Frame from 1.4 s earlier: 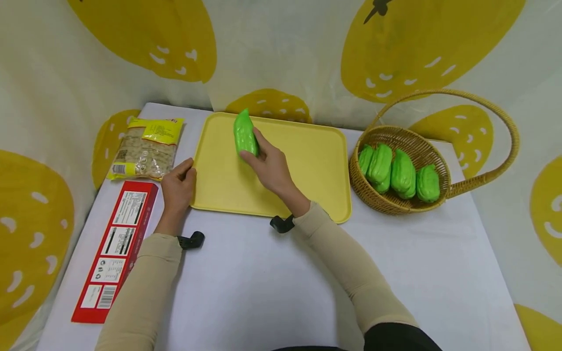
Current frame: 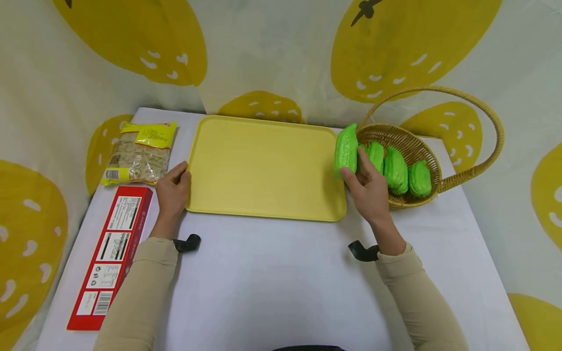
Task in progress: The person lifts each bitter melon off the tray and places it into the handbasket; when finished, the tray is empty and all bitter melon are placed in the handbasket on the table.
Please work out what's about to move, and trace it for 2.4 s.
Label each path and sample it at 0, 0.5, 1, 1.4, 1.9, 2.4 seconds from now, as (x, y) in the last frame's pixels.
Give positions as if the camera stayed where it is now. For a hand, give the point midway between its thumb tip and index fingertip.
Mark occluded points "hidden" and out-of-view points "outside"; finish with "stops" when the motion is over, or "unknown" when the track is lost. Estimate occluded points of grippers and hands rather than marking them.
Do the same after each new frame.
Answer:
green bitter melon: (346, 152) (387, 155) (408, 162) (417, 168) stops
right hand: (358, 157) (400, 156) (422, 162) (432, 167) stops

